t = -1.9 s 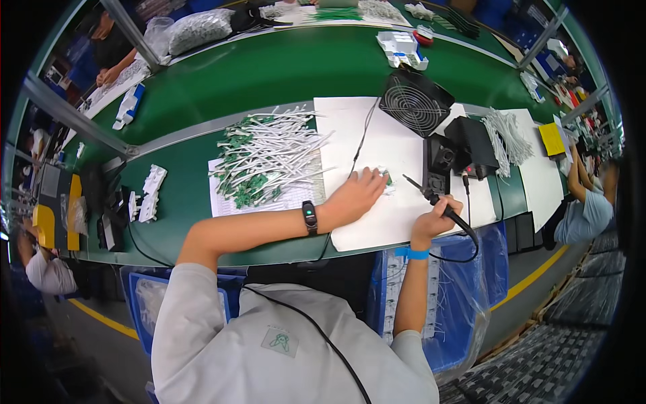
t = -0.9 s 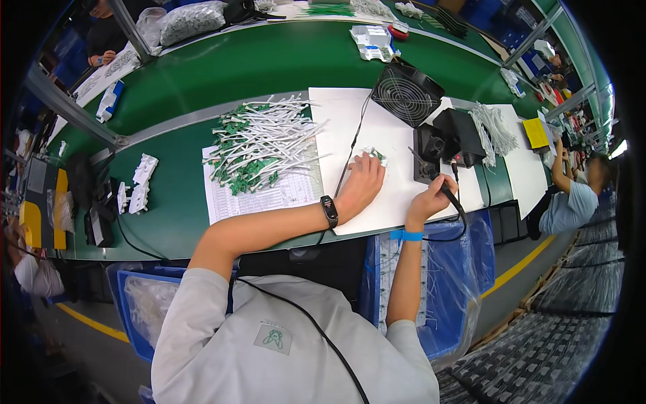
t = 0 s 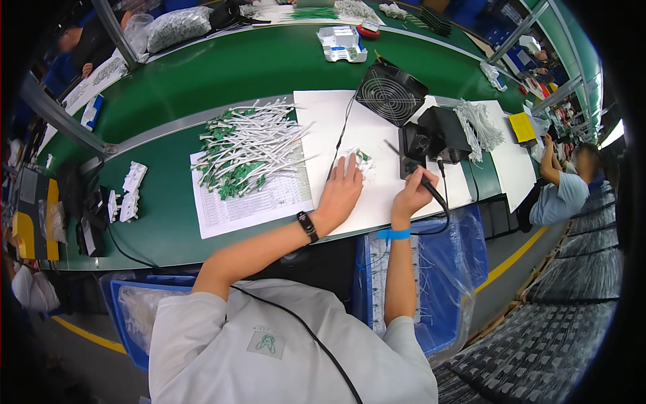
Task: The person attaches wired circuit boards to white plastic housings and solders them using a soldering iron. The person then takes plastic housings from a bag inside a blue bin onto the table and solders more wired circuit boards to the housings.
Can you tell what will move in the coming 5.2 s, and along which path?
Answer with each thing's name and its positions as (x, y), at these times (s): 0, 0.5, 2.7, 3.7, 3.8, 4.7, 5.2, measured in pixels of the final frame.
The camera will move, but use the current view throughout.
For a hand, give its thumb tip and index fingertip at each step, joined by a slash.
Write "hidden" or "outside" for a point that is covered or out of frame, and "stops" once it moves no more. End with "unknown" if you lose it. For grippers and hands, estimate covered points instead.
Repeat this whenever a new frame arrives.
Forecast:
black soldering iron: (417, 173) (397, 173) (402, 175) (445, 162) (443, 159) (434, 149) (434, 149)
white plastic housing with wired board: (357, 165) (360, 160) hidden (347, 161) (348, 160) (167, 86) (108, 106)
right hand: (417, 169)/(417, 169) (399, 166)/(399, 171) (407, 168)/(405, 172) (448, 154)/(447, 158) (445, 150)/(444, 154) (410, 180)/(412, 172) (279, 141)/(283, 134)

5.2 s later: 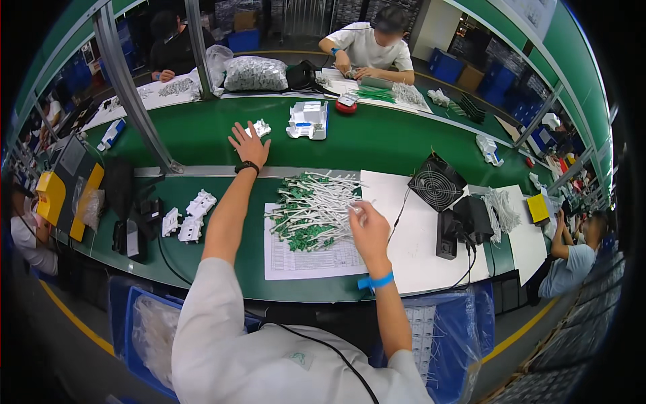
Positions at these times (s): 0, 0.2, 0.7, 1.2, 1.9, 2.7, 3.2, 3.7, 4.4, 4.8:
black soldering iron: (460, 232) (460, 232) (460, 232) (460, 232) (460, 232) (460, 232) (460, 232) (460, 232) (480, 257) (461, 257)
white plastic housing: (201, 204) (201, 204) (204, 203) (271, 182) (308, 196) (349, 202) (398, 196) (413, 234) (423, 251) (429, 250)
green circuit board with white wire: hidden hidden hidden (300, 166) (313, 182) (348, 210) (394, 194) (410, 225) (421, 254) (425, 249)
left hand: (264, 138)/(246, 122) (250, 165)/(234, 154) (210, 211)/(203, 191) (269, 193)/(275, 161) (295, 202)/(308, 168) (344, 205)/(350, 191) (390, 188)/(386, 177) (406, 227)/(410, 213) (421, 254)/(424, 242) (419, 253)/(426, 239)
right hand: (351, 211)/(355, 206) (331, 185)/(330, 181) (331, 168)/(331, 166) (303, 168)/(305, 166) (312, 183)/(314, 178) (352, 203)/(350, 202) (385, 215)/(385, 213) (454, 238)/(450, 244) (482, 254)/(484, 253) (464, 249)/(463, 249)

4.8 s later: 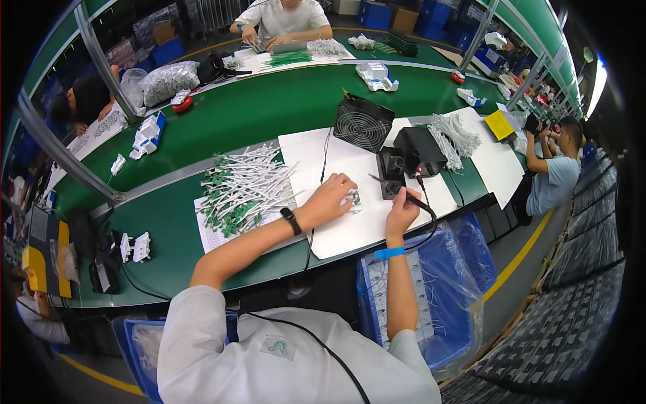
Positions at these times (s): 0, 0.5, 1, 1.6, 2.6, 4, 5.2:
black soldering iron: (406, 196) (397, 205) (400, 205) (395, 203) (399, 203) (397, 206) (396, 197)
white plastic housing: (350, 200) (347, 200) (349, 200) (350, 201) (352, 199) (351, 194) (359, 190)
green circuit board with white wire: (355, 199) (354, 196) (354, 196) (355, 196) (357, 197) (356, 193) (363, 183)
right hand: (402, 187)/(402, 188) (397, 197)/(397, 200) (402, 196)/(400, 201) (396, 195)/(395, 199) (400, 195)/(399, 200) (398, 198)/(398, 203) (392, 193)/(397, 192)

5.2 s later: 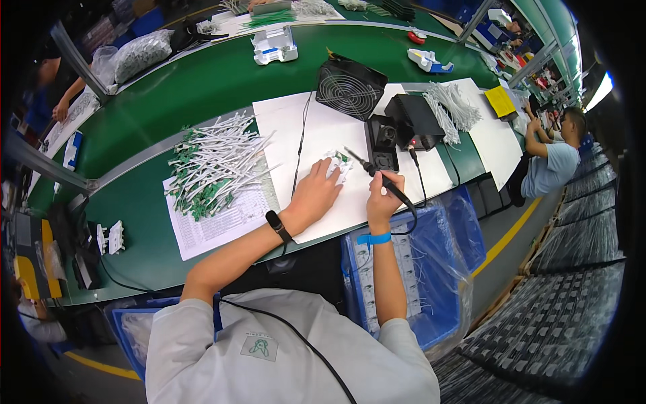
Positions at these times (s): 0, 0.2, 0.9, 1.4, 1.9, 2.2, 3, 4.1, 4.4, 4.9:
black soldering iron: (380, 176) (373, 177) (367, 174) (368, 173) (376, 177) (374, 176) (392, 184) (393, 146) (392, 142) (385, 145)
white plastic housing: (337, 167) (327, 170) (321, 168) (322, 166) (319, 167) (320, 166) (313, 168) (292, 182) (287, 185) (283, 189)
green circuit board with white wire: (342, 159) (336, 159) (329, 158) (330, 157) (328, 158) (328, 157) (322, 159) (301, 172) (295, 175) (291, 180)
right hand: (374, 172)/(380, 171) (370, 171)/(373, 173) (368, 169)/(372, 173) (372, 168)/(375, 173) (385, 173)/(386, 176) (382, 171)/(382, 175) (402, 178)/(403, 182) (395, 134)/(395, 133) (399, 131)/(399, 134) (391, 135)/(393, 137)

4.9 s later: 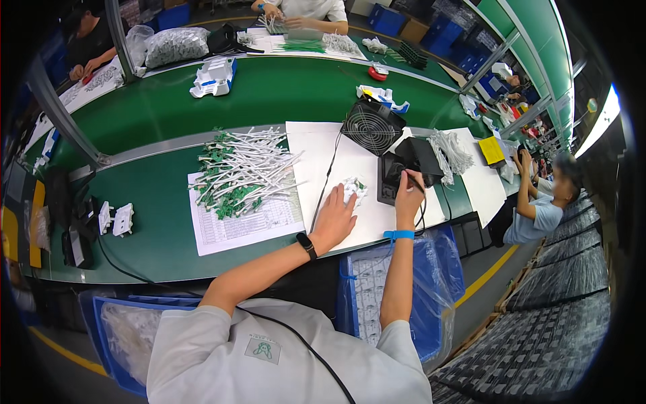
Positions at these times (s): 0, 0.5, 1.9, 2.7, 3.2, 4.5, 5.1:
white plastic housing: (352, 191) (347, 195) (141, 102) stops
white plastic housing: (123, 219) (123, 219) (124, 215) (145, 149) (194, 130) (203, 202) (222, 178)
green circuit board with white wire: (359, 185) (352, 190) (127, 115) stops
green circuit board with white wire: hidden hidden hidden (191, 98) (188, 142) (222, 179) (240, 160)
left hand: (354, 216)/(352, 193) (353, 209)/(351, 197) (139, 232)/(124, 198) (138, 147)/(151, 143) (179, 126)/(198, 124) (224, 196)/(228, 177) (230, 162)/(237, 154)
right hand: (405, 171)/(405, 172) (398, 177)/(412, 169) (220, 129)/(220, 126) (198, 90)/(193, 89) (192, 133)/(192, 133) (224, 174)/(226, 171) (251, 164)/(255, 160)

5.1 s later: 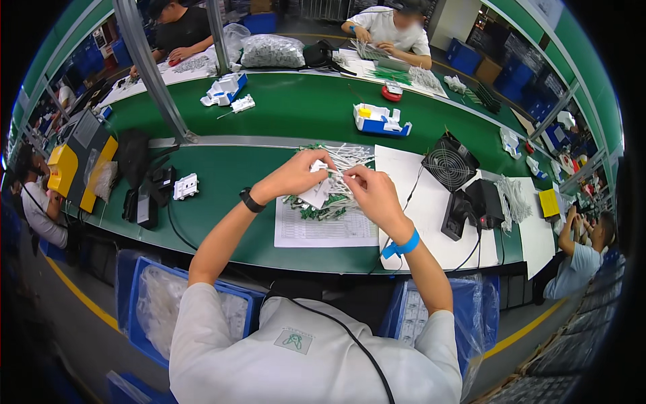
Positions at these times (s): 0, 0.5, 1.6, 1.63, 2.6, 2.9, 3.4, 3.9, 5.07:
black soldering iron: (469, 213) (469, 213) (463, 218) (463, 218) (467, 221) (468, 219) (472, 221) (481, 219) (479, 227)
white plastic housing: (317, 186) (383, 186) (420, 226) (420, 226) (423, 226) (427, 227) hidden hidden (433, 234)
green circuit board with white wire: (334, 174) (391, 184) (426, 223) (426, 223) (428, 222) (432, 223) hidden hidden (438, 232)
left hand: (325, 174)/(332, 169) (387, 182)/(390, 177) (422, 225)/(427, 214) (422, 225)/(427, 214) (426, 223)/(429, 213) (429, 224)/(434, 213) (440, 238)/(458, 231) (438, 239)/(457, 228) (419, 236)/(440, 219)
right hand: (344, 180)/(347, 177) (384, 208)/(387, 193) (463, 210)/(468, 213) (464, 210)/(468, 214) (469, 209)/(470, 213) (471, 208)/(471, 211) (477, 210)/(475, 213) (485, 208)/(482, 214) (482, 221)/(484, 219)

